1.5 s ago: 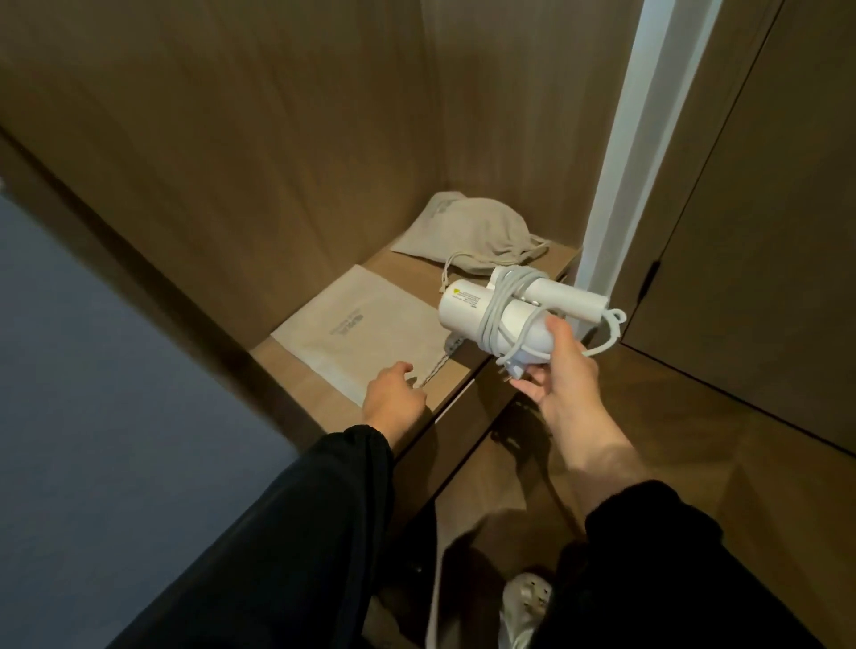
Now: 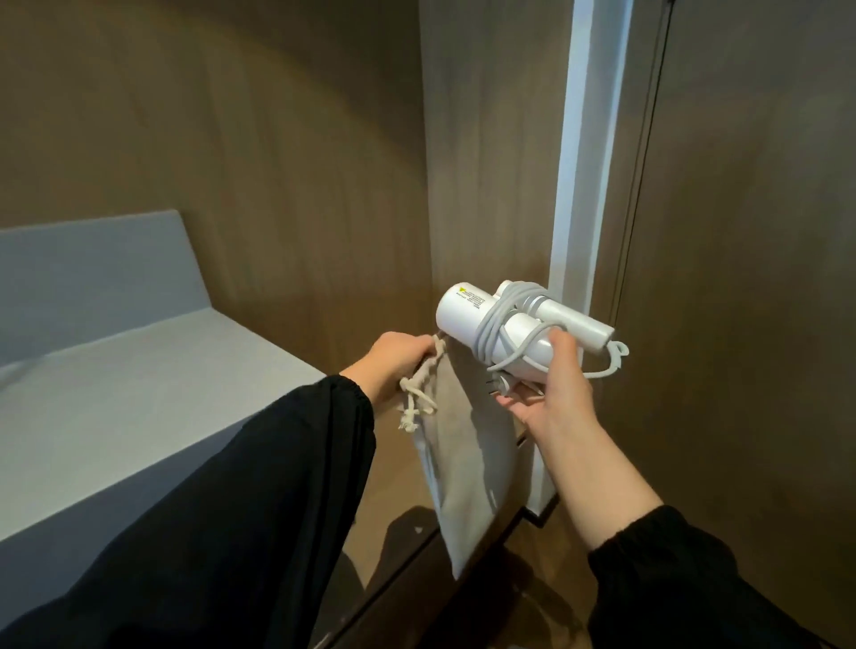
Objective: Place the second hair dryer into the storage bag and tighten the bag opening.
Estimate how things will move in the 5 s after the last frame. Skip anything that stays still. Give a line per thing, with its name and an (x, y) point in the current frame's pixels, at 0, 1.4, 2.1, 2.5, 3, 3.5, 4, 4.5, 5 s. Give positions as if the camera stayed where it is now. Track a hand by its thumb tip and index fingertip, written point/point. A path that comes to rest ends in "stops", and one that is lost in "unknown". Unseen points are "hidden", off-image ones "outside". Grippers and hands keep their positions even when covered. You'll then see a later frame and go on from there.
white folding hair dryer: (519, 331) (418, 317) (391, 261) (325, 263) (325, 331) (322, 333) (327, 328) (276, 332) (257, 356)
beige drawstring bag: (465, 448) (376, 436) (309, 318) (203, 328) (212, 358) (200, 355) (8, 399) outside (1, 402)
left hand: (427, 355)/(419, 362) (331, 364)/(314, 364) (189, 238)/(209, 259) (145, 375)/(136, 394) (163, 412)/(145, 411) (137, 388)/(147, 400) (139, 401)/(124, 410) (143, 340)/(111, 374) (141, 297)/(116, 340)
right hand: (540, 331)/(532, 344) (443, 308)/(428, 327) (413, 252)/(406, 264) (349, 252)/(342, 268) (342, 319)/(348, 333) (345, 319)/(344, 334) (357, 316)/(352, 330) (309, 311)/(308, 334) (282, 322)/(287, 352)

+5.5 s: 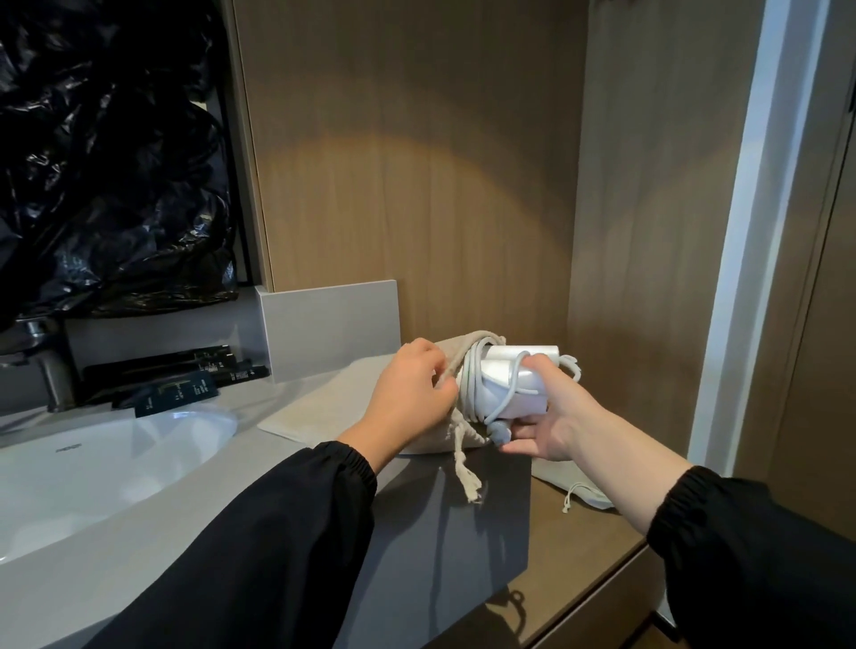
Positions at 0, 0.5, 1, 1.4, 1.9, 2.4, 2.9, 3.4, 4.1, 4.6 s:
white folding hair dryer: (498, 383) (483, 371) (477, 376) (473, 377) (454, 368) (445, 374) (442, 376) (434, 374) hidden hidden
beige drawstring bag: (358, 399) (352, 394) (351, 384) (354, 387) (334, 403) (329, 395) (329, 398) (327, 390) (325, 383) (350, 386)
left hand: (447, 370)/(440, 382) (441, 375)/(436, 382) (433, 409)/(432, 382) (435, 412)/(435, 410) (403, 344)/(412, 337) (405, 340)/(415, 338) (400, 348)/(407, 347) (404, 343)/(409, 334) (454, 362)/(441, 348) (453, 402)/(458, 353)
right hand: (507, 361)/(503, 386) (485, 348)/(493, 374) (465, 347)/(467, 371) (460, 349)/(462, 372) (438, 354)/(438, 370) (441, 362)/(434, 368) (467, 367)/(481, 375) (435, 369)/(426, 360) (449, 373)/(441, 379) (476, 378)/(466, 387)

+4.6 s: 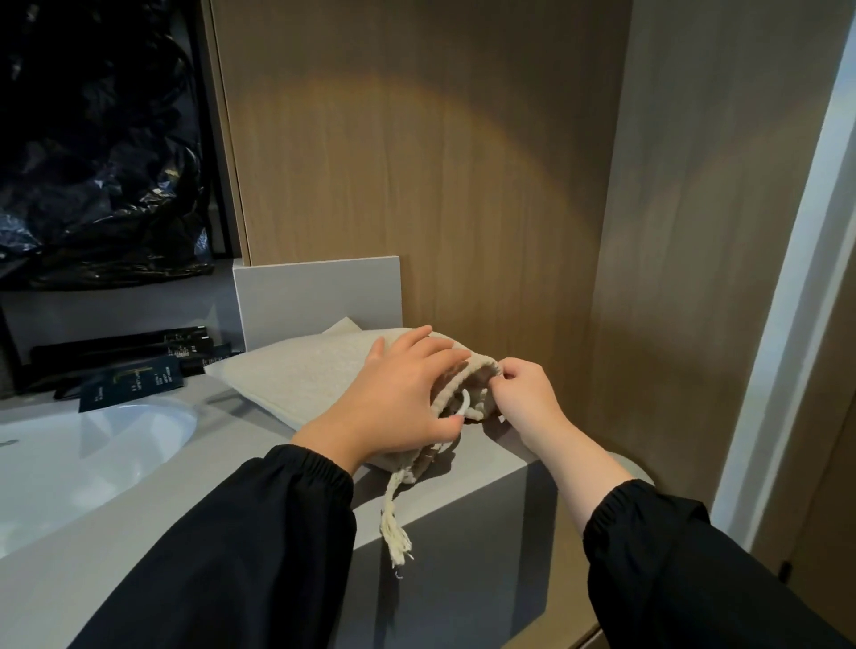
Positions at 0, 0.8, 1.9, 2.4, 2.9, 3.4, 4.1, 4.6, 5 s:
beige drawstring bag: (334, 385) (397, 359) (587, 388) outside (712, 588) (729, 642) outside outside (764, 643)
left hand: (463, 414)/(472, 349) (387, 424)/(405, 361) (491, 373)/(523, 379) (649, 408)/(672, 409) (605, 417)/(640, 421) (492, 393)/(522, 371) (580, 417)/(612, 392) (599, 465)/(621, 483) (646, 497)/(623, 485)
right hand: (492, 379)/(480, 390) (457, 409)/(440, 362) (638, 373)/(653, 402) (851, 412)/outside (838, 492)/outside outside outside (790, 505)/(790, 518) (822, 441)/(837, 453)

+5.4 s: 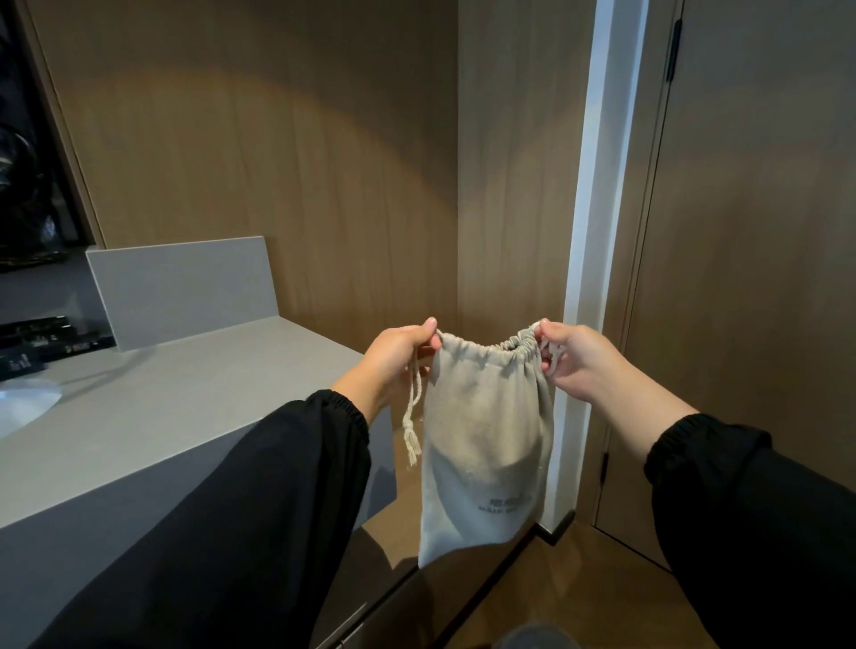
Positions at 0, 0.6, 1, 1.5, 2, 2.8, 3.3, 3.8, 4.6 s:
beige drawstring bag: (484, 444) (484, 446) (471, 447) (451, 496) (463, 505) (493, 469) (451, 409) (455, 437) (411, 444)
left hand: (436, 322)/(436, 350) (396, 354)/(398, 360) (387, 358)/(395, 359) (442, 345)/(450, 359) (401, 347)/(408, 362) (469, 417)/(464, 405) (466, 450)/(428, 405) (442, 468)/(437, 424) (421, 462)/(405, 442)
right hand: (536, 328)/(533, 334) (571, 350)/(565, 352) (586, 349)/(571, 347) (526, 367)/(525, 375) (461, 437)/(467, 429) (501, 384)/(503, 390) (458, 386)/(455, 393) (479, 431)/(471, 427) (447, 473)/(447, 490)

